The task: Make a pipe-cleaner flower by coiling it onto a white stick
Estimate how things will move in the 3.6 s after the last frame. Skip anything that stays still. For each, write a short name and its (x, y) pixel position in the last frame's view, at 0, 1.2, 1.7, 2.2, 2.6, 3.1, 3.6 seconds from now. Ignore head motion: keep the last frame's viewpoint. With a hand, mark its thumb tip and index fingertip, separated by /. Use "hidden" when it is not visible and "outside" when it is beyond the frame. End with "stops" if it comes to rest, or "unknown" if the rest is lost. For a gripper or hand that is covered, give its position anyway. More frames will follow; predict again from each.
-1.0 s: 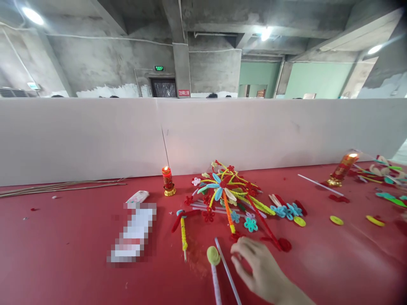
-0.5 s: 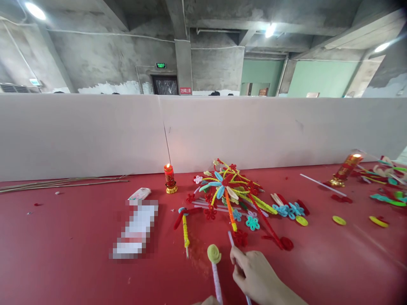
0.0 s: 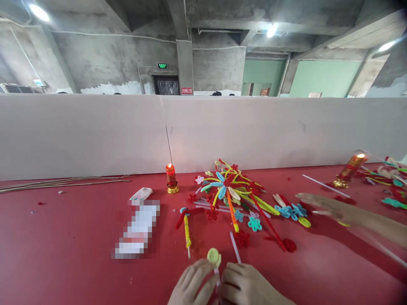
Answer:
yellow pipe-cleaner coil on white stick: (216, 269) (219, 273) (221, 277) (220, 277) (219, 276) (220, 276) (221, 283)
bare white stick: (239, 260) (235, 248) (234, 244) (234, 244) (234, 245) (230, 245) (229, 245)
left hand: (215, 292)/(221, 276) (210, 277)/(222, 260) (212, 282)/(228, 271) (213, 283)/(228, 270) (209, 282)/(226, 269) (212, 284)/(226, 271) (214, 283)/(226, 269)
right hand: (219, 297)/(222, 294) (228, 275)/(223, 277) (229, 265)/(226, 273) (225, 267)/(222, 271) (227, 274)/(218, 281) (261, 242)/(255, 233) (225, 275)/(213, 280)

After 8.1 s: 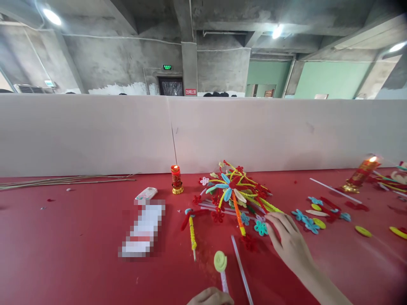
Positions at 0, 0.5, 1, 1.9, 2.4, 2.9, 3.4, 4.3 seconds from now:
blue-petalled flower with orange stem: (233, 196) (233, 196) (233, 196) (233, 196) (226, 192) (221, 193) stops
right hand: (269, 225)/(265, 217) (235, 249)/(227, 242) (220, 269)/(213, 265) (235, 209)/(237, 214) (228, 204)/(229, 204) (223, 202)/(225, 201) (239, 253)/(237, 251) (233, 255)/(226, 256)

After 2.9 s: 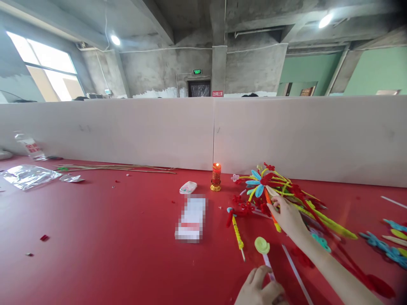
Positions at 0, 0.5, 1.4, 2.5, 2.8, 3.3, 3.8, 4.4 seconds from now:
left hand: (284, 288)/(282, 303) (291, 296)/(285, 299) (290, 296)/outside (288, 293)/(286, 300) (289, 293)/(286, 299) (291, 294)/(289, 298) (290, 299)/(286, 302) (296, 303)/outside
right hand: (270, 203)/(271, 202) (292, 259)/(289, 257) (287, 260)/(277, 259) (278, 223)/(277, 221) (278, 222)/(275, 222) (277, 225)/(272, 220) (286, 265)/(284, 263) (289, 258)/(278, 258)

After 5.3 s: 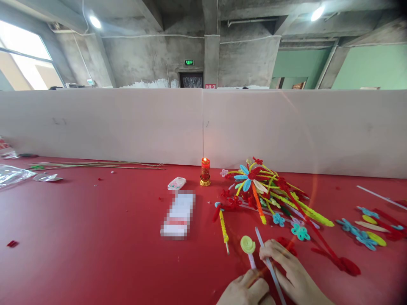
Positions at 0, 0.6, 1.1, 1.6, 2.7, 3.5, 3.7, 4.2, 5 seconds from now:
left hand: (270, 294)/(264, 304) (264, 282)/(263, 296) unknown
right hand: (270, 261)/(260, 265) (264, 257)/(261, 258) (257, 260)/(256, 259) (258, 266)/(259, 258) (264, 262)/(269, 256) (268, 266)/(258, 255) (274, 256)/(257, 249) stops

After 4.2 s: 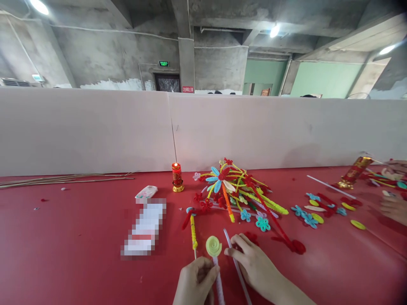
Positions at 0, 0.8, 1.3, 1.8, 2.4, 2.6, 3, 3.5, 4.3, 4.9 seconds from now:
yellow pipe-cleaner coil on white stick: (216, 265) (217, 267) (211, 266) (214, 266) (215, 262) (221, 265) (220, 266) (220, 270) (222, 285) (222, 293)
left hand: (219, 263)/(215, 277) (218, 267)/(215, 274) (215, 260)/(207, 273) (214, 263)/(213, 272) (214, 267)/(216, 269) (217, 269)/(217, 267) (215, 263)/(211, 284) (215, 262)/(213, 278) (218, 263)/(219, 270) (223, 266)/(222, 273)
right hand: (243, 257)/(223, 254) (242, 255)/(225, 254) (236, 257)/(223, 257) (234, 260)/(224, 264) (237, 263)/(221, 253) (236, 275)/(215, 270) (236, 285)/(212, 279) (240, 275)/(215, 273) (233, 288)/(216, 278) (236, 290)/(219, 284)

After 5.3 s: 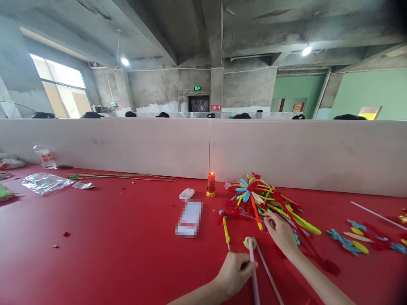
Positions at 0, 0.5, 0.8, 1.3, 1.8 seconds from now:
bare white stick: (268, 273) (268, 273) (268, 265) stops
left hand: (256, 263)/(244, 273) (255, 268)/(245, 273) (257, 279)/(257, 281) stops
right hand: (266, 217)/(264, 216) (258, 227)/(261, 231) (271, 268)/(264, 262) (273, 263)/(267, 264) (273, 264)/(263, 260)

